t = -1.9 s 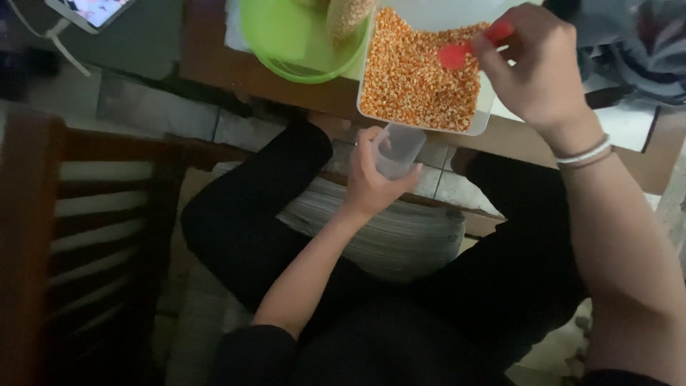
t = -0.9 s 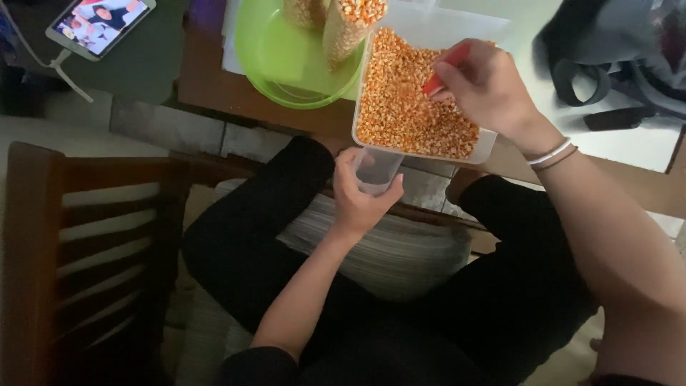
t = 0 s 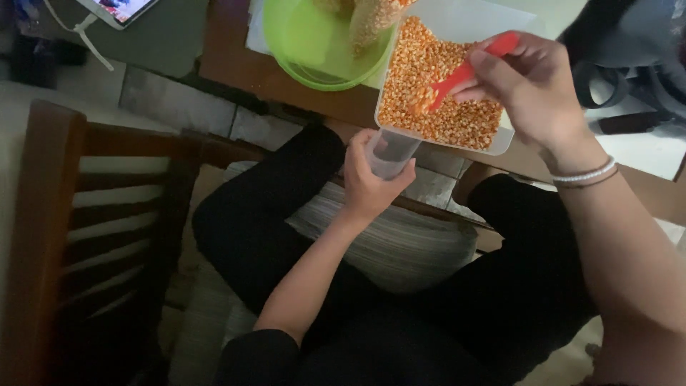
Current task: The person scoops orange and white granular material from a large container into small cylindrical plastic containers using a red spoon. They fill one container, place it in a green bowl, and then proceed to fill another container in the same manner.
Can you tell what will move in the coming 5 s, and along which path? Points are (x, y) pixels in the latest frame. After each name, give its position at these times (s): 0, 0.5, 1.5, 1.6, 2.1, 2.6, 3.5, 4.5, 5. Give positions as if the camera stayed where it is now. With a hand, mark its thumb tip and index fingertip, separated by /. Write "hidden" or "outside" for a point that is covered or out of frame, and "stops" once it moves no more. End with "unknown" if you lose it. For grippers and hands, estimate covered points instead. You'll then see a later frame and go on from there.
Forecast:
red plastic spoon: (461, 76) (444, 97) (463, 64) (466, 64) (469, 61) (456, 83) (444, 77) (474, 64) (405, 134)
left hand: (412, 164)/(379, 138) (406, 167)/(382, 143) (403, 163)/(377, 137) (403, 163)/(378, 134) (404, 162)/(376, 135) (406, 164)/(378, 136) (401, 165)/(376, 137) stops
right hand: (472, 57)/(464, 65) (459, 85)/(446, 94) (472, 42)/(466, 54) (474, 43)/(469, 54) (484, 40)/(480, 53) (464, 67)/(456, 74) (442, 74)/(435, 83) (483, 45)/(476, 56) (406, 130)/(404, 129)

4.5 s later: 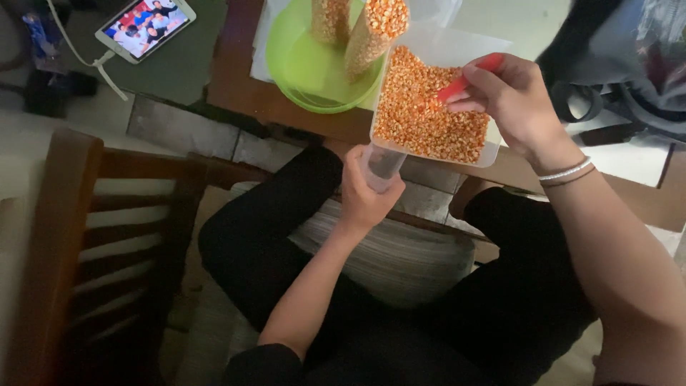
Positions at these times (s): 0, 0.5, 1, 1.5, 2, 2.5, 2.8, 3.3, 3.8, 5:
red plastic spoon: (459, 85) (399, 149) (439, 86) (437, 95) (454, 86) (448, 97) (403, 138) (443, 66) (435, 92) (460, 85)
right hand: (466, 68)/(460, 78) (400, 145)/(398, 144) (443, 84)/(440, 80) (439, 86)/(441, 93) (461, 69)/(460, 79) (458, 82)/(453, 87) (407, 129)/(403, 127) (453, 63)/(444, 57) (429, 93)/(426, 96) (471, 66)/(464, 75)

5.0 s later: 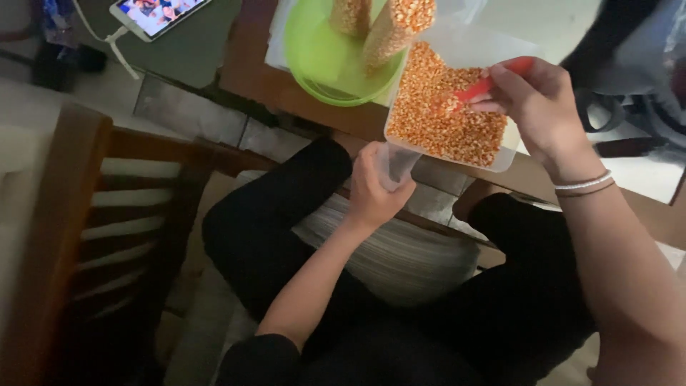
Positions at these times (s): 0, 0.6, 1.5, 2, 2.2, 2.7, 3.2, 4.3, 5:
red plastic spoon: (480, 87) (417, 148) (452, 89) (476, 91) (479, 89) (419, 146) (453, 61) (469, 91) (419, 146)
right hand: (493, 68)/(485, 77) (417, 146)/(414, 148) (451, 86)/(446, 92) (484, 73)/(479, 85) (488, 73)/(482, 81) (422, 143)/(418, 144) (461, 66)/(451, 63) (481, 74)/(474, 82) (423, 145)/(416, 145)

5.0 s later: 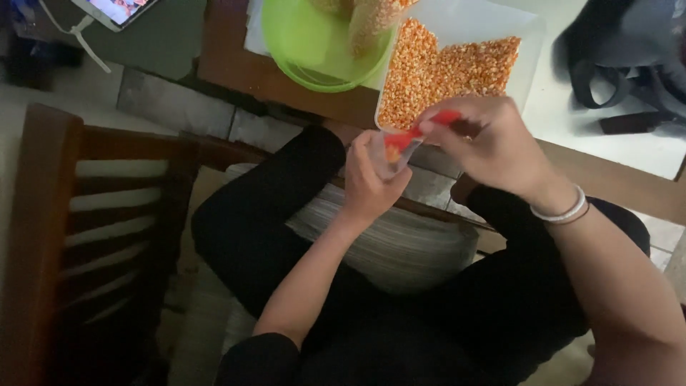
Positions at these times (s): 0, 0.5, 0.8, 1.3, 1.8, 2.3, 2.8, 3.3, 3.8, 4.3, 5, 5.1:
red plastic spoon: (416, 131) (449, 43) (453, 63) (460, 69) (464, 81) (473, 64) (444, 69) (473, 59) (424, 127) (400, 166) (399, 195) (399, 199)
clear plastic tube bag: (391, 157) (391, 156) (391, 156) (388, 161) (390, 158) (389, 156) (388, 157) (388, 155) (386, 157) (381, 163) (386, 199) (387, 205)
left hand: (404, 167)/(379, 140) (403, 167)/(378, 137) (401, 168)/(377, 140) (402, 168)/(383, 142) (402, 166)/(380, 140) (399, 167)/(378, 142) (401, 167)/(378, 143) (401, 167)/(377, 140) (401, 168)/(374, 142) (403, 168)/(381, 146) (304, 109)/(276, 89) (269, 64)/(223, 42)
right hand: (420, 130)/(413, 130) (448, 43)/(451, 41) (455, 53)/(455, 58) (467, 47)/(464, 57) (475, 61)/(468, 70) (476, 53)/(470, 62) (441, 62)/(439, 75) (489, 38)/(483, 46) (437, 114)/(427, 118) (393, 173)/(385, 168) (399, 198)/(393, 197) (399, 209)/(389, 204)

